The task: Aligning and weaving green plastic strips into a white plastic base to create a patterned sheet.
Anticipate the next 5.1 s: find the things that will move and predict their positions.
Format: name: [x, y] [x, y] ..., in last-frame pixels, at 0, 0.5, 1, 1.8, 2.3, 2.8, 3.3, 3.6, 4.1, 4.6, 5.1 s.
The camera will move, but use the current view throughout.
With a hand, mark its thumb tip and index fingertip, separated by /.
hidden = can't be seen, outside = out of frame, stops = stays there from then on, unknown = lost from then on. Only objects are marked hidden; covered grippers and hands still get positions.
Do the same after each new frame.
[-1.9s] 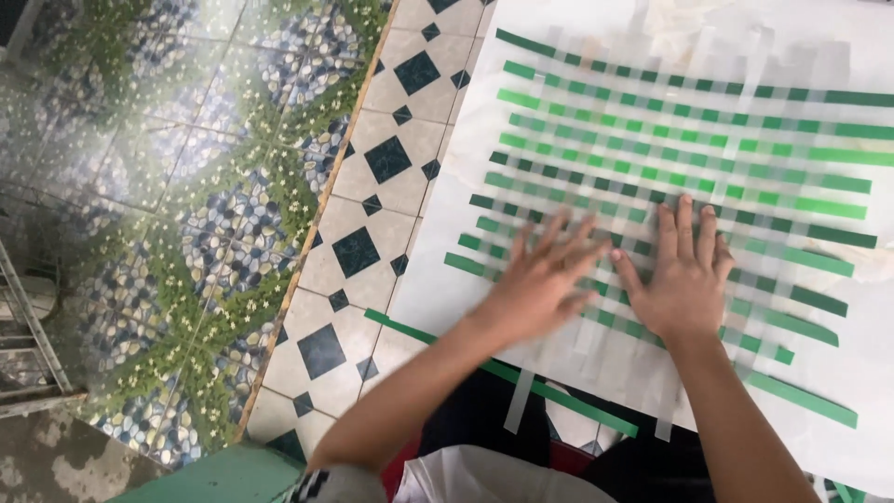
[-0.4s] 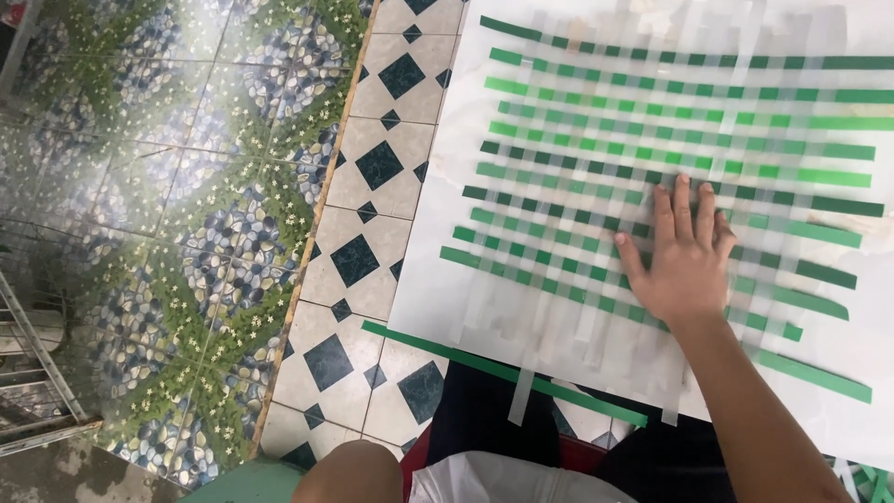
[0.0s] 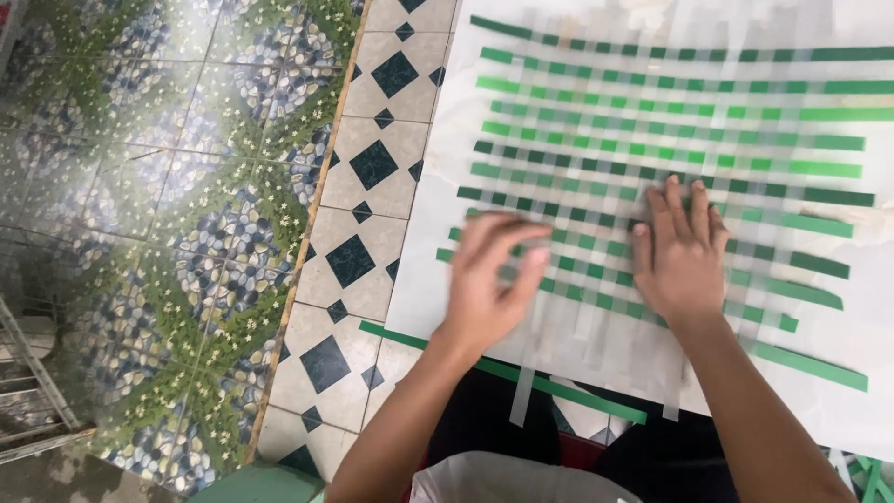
light green plastic strip: [636, 251] [636, 251] [637, 255] [636, 258] [635, 256] [628, 256] [634, 258] [619, 256] [616, 255] [638, 254] [638, 254]
left hand: [546, 269]/[544, 242] [583, 277]/[596, 249] [646, 313]/[643, 244] [646, 314]/[646, 245] [648, 317]/[649, 246] [646, 319]/[647, 247] [645, 321]/[648, 250] [645, 321]/[648, 251] [645, 320]/[648, 250] [649, 322]/[639, 239] [650, 319]/[641, 246]
right hand: [643, 228]/[651, 194] [719, 268]/[712, 260] [793, 305]/[807, 292] [804, 302]/[801, 312] [830, 325]/[834, 328] [803, 310]/[810, 328] [800, 306]/[800, 315] [785, 304]/[785, 317] [783, 304]/[782, 314] [666, 289]/[698, 254] [667, 282]/[695, 258]

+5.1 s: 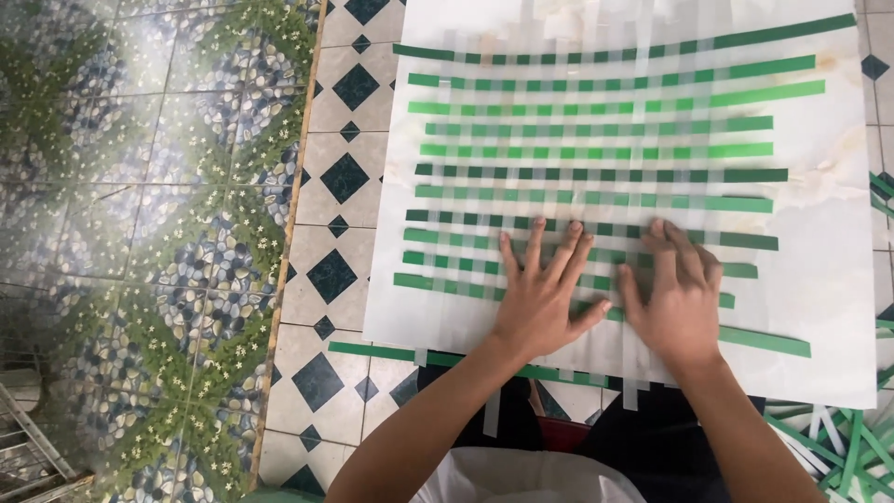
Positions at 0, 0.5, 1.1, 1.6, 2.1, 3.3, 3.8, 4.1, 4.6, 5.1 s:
green plastic strip: [458, 361] [458, 361] [458, 361] [458, 361] [458, 361] [461, 389] [481, 432] outside outside outside
green and white woven sheet: [578, 177] [582, 163] [582, 162] [587, 152] [585, 163] [576, 171] stops
left hand: [608, 303]/[592, 235] [613, 289]/[597, 217] [616, 279]/[601, 218] [618, 269]/[604, 210] [552, 276]/[573, 225] [324, 390]/[348, 373] [399, 432]/[372, 435] [436, 497]/[411, 497] outside [712, 432]/[719, 363]
right hand: [622, 266]/[645, 240] [608, 258]/[653, 210] [614, 254]/[652, 197] [626, 240]/[655, 189] [638, 284]/[636, 225] [556, 446]/[555, 407] [570, 457]/[581, 450] outside outside [868, 429]/[886, 463]

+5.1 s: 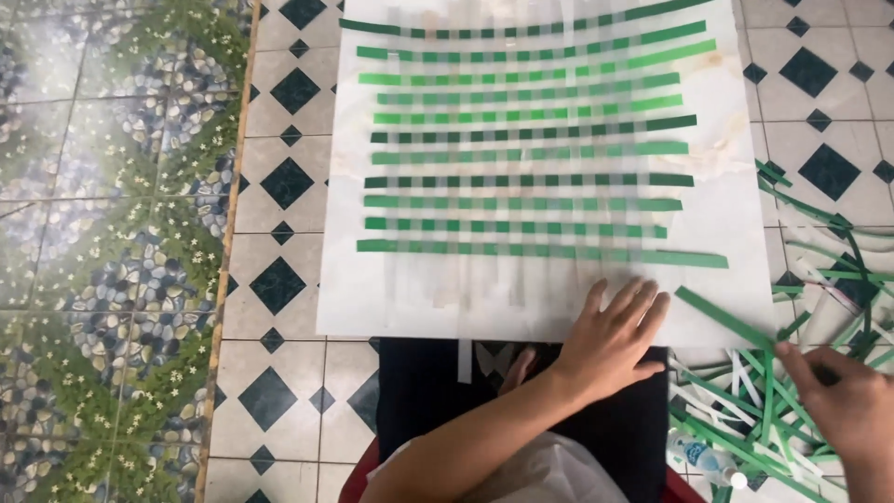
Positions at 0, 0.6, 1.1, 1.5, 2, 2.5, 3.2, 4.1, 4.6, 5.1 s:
green plastic strip: [817, 366] [798, 353] [782, 335] [773, 337] [778, 344] [770, 369] [767, 368] [753, 350] [749, 349] [746, 339]
left hand: [662, 366]/[661, 299] [681, 332]/[652, 292] [655, 325]/[646, 275] [616, 305]/[634, 248] [602, 290]/[639, 263] [603, 316]/[628, 285] [615, 326]/[620, 297] [584, 334]/[606, 261] [597, 326]/[587, 257] [606, 327]/[586, 258]
right hand: [785, 353]/[801, 381] [758, 348]/[773, 365] [737, 330]/[760, 350] [729, 332]/[752, 344] [723, 333]/[740, 344] [721, 356]/[739, 368] [708, 338]/[750, 373] [689, 329]/[721, 354] [692, 330]/[719, 338] [680, 318]/[705, 327]

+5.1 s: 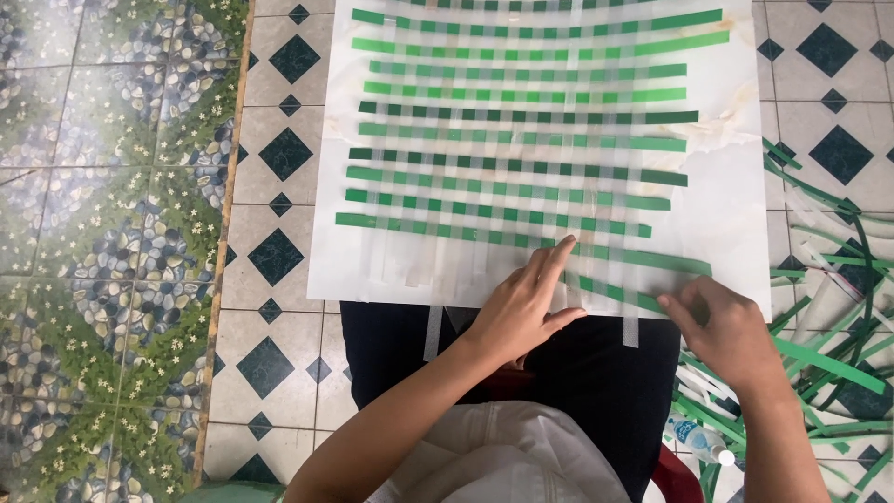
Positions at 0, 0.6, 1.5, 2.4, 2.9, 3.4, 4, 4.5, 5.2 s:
green plastic strip: [726, 328] [717, 344] [705, 323] [700, 317] [684, 302] [679, 305] [678, 302] [672, 305] [650, 294]
left hand: [588, 311]/[571, 241] [586, 309]/[584, 245] [534, 269]/[576, 233] [553, 279]/[564, 245] [554, 321]/[556, 236] [511, 288]/[532, 236] [518, 285]/[530, 247] [517, 302]/[524, 249] [495, 284]/[510, 236]
right hand: [666, 305]/[690, 315] [670, 307]/[677, 335] [660, 310]/[677, 320] [661, 324]/[670, 303] [652, 316]/[664, 291] [667, 320]/[678, 298] [670, 317]/[681, 296] [653, 316]/[659, 292] [663, 310]/[696, 292]

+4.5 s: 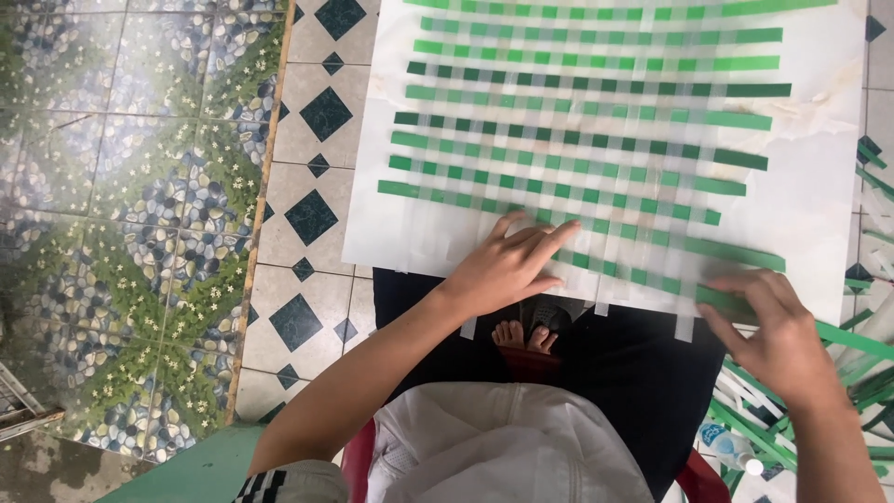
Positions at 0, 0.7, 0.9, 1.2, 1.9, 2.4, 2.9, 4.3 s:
green plastic strip: [729, 302] [703, 289] [701, 289] [697, 291] [682, 287] [686, 284] [682, 279] [657, 268]
left hand: [558, 283]/[573, 228] [535, 263]/[561, 213] [538, 266]/[554, 224] [539, 261]/[542, 248] [542, 278]/[540, 229] [538, 273]/[546, 228] [534, 278]/[540, 244] [512, 255]/[537, 221]
right hand: [705, 312]/[716, 287] [716, 307]/[757, 291] [730, 305]/[752, 292] [728, 307]/[747, 293] [710, 302]/[740, 290] [714, 300]/[755, 289] [718, 300]/[734, 235] [734, 298]/[761, 258]

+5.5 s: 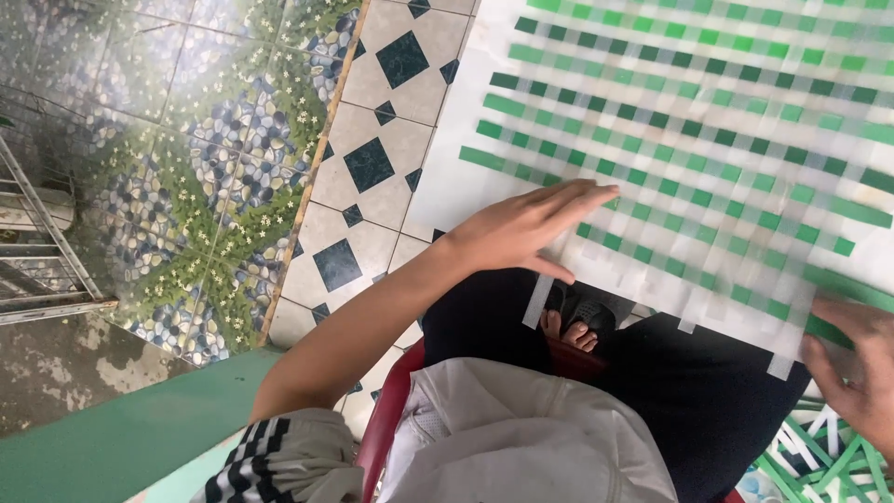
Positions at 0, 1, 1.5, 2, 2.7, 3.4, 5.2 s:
green plastic strip: [708, 281] [700, 276] [696, 272] [697, 274] [683, 270] [677, 267] [660, 259]
left hand: [579, 286]/[611, 194] [553, 252]/[574, 207] [555, 273]/[570, 210] [542, 259]/[573, 201] [540, 230]/[578, 190] [552, 232]/[550, 195] [505, 242]/[549, 176]
right hand: [813, 339]/[818, 304] [837, 343]/[838, 324] [813, 336]/[830, 310] [829, 343]/[836, 321] [822, 335]/[825, 315] [823, 337]/[829, 319] [827, 349]/[816, 330]

